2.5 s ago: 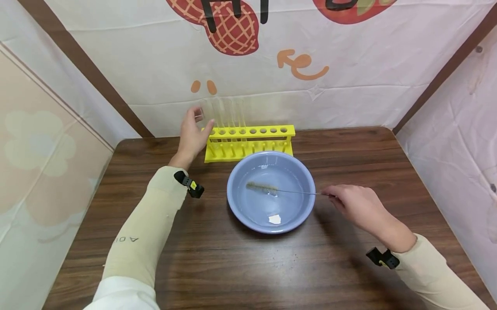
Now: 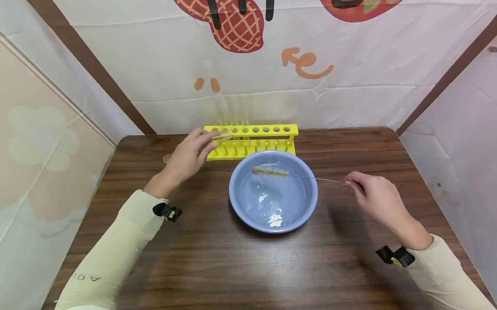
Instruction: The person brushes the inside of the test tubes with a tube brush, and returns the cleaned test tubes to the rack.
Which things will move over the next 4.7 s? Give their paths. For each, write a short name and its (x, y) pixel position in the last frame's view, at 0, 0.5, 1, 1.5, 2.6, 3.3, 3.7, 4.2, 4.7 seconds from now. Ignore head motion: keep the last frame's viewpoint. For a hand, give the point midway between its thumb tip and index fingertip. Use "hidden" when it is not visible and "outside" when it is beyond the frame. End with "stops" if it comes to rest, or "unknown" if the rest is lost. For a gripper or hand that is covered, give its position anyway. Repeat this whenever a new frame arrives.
clear glass test tube: (199, 146) (207, 161) (212, 162) (216, 163) (225, 164) (230, 163) (235, 164) (241, 165) (242, 164)
wire-handled tube brush: (297, 176) (300, 174) (299, 169) (300, 169) (285, 166) (277, 163) (265, 164) (254, 165) (251, 164)
left hand: (209, 141) (221, 160) (226, 164) (231, 166) (240, 166) (246, 165) (252, 166) (258, 167) (258, 165)
right hand: (335, 184) (340, 182) (340, 180) (343, 176) (323, 169) (312, 164) (303, 165) (290, 166) (285, 168)

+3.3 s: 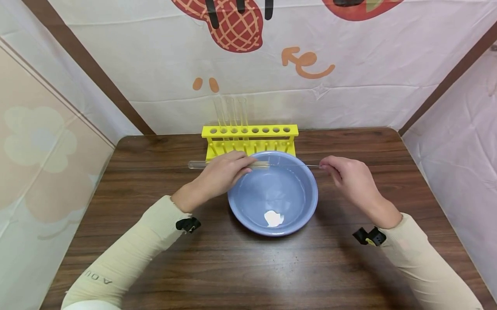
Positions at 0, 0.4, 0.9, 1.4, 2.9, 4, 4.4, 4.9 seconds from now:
clear glass test tube: (228, 164) (234, 166) (239, 167) (240, 165) (240, 164) (225, 165) (219, 165) (214, 167)
wire-handled tube brush: (276, 164) (264, 166) (253, 166) (250, 165) (260, 166) (282, 168) (288, 167) (294, 167)
left hand: (245, 166) (251, 168) (257, 169) (257, 167) (254, 167) (239, 168) (232, 167) (228, 168)
right hand: (312, 166) (303, 167) (289, 168) (285, 170) (301, 173) (326, 173) (335, 169) (338, 167)

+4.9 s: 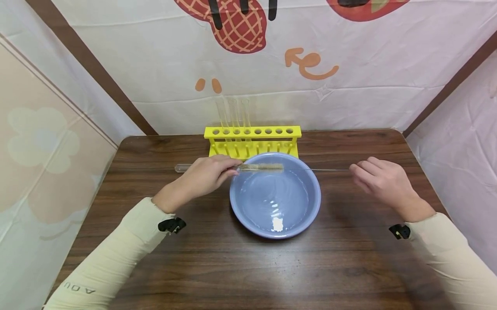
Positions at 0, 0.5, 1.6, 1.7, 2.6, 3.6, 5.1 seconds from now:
clear glass test tube: (217, 168) (216, 168) (217, 165) (217, 165) (225, 165) (239, 165) (240, 165)
wire-handled tube brush: (297, 169) (302, 168) (305, 165) (305, 163) (281, 163) (251, 165) (257, 167)
left hand: (231, 169) (231, 170) (231, 167) (231, 167) (240, 167) (256, 167) (253, 171)
right hand: (342, 169) (352, 165) (357, 163) (356, 162) (326, 160) (293, 166) (303, 174)

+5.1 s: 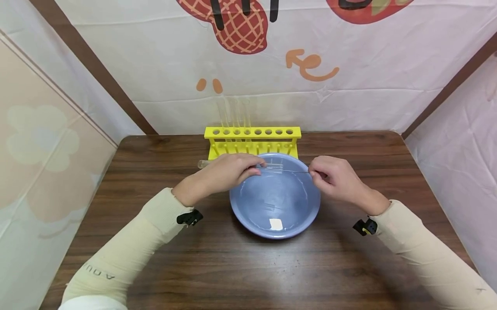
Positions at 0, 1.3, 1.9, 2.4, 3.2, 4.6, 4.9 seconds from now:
clear glass test tube: (240, 165) (227, 165) (221, 165) stops
wire-handled tube brush: (258, 167) (285, 167) (293, 167) (297, 167) (304, 168) (304, 169) (292, 168)
left hand: (253, 171) (239, 170) (235, 171) stops
right hand: (303, 174) (335, 173) (344, 172) (350, 171) (355, 170) (353, 165) (339, 166)

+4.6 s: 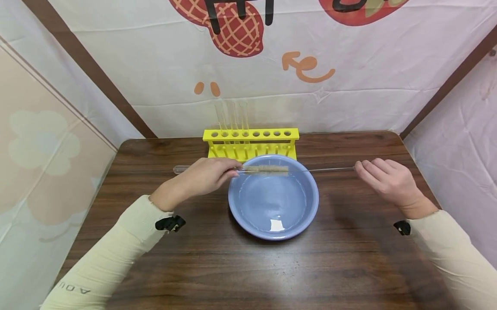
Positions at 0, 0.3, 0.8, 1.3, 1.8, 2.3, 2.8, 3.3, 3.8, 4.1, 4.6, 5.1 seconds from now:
clear glass test tube: (216, 170) (219, 169) (223, 169) (236, 169) (234, 167) (234, 167) (227, 167) (224, 167) (220, 167) (218, 166) (212, 167) (212, 169)
wire-handled tube brush: (301, 170) (289, 169) (275, 169) (249, 170) (247, 167) (248, 168) (262, 167) (272, 168) (280, 167) (286, 165) (292, 167) (299, 167)
left hand: (231, 172) (233, 173) (238, 173) (251, 173) (249, 171) (248, 172) (241, 172) (237, 172) (234, 171) (229, 172) (223, 170) (225, 172)
right hand: (350, 165) (336, 166) (320, 167) (292, 171) (291, 176) (292, 175) (308, 172) (317, 172) (328, 170) (334, 170) (339, 170) (347, 165)

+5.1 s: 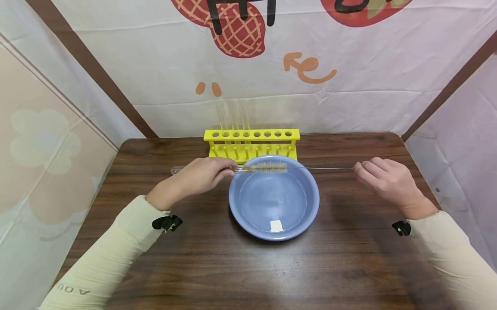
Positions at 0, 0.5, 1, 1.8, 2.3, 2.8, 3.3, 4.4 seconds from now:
clear glass test tube: (213, 169) (214, 170) (213, 169) (212, 166) (215, 166) (222, 168) (228, 168) (230, 169)
wire-handled tube brush: (300, 168) (302, 168) (303, 168) (299, 165) (280, 167) (257, 169) (240, 169) (244, 169)
left hand: (226, 172) (227, 173) (227, 172) (227, 168) (229, 170) (237, 172) (242, 172) (242, 173)
right hand: (348, 167) (353, 164) (353, 165) (345, 168) (324, 172) (301, 172) (282, 175) (288, 176)

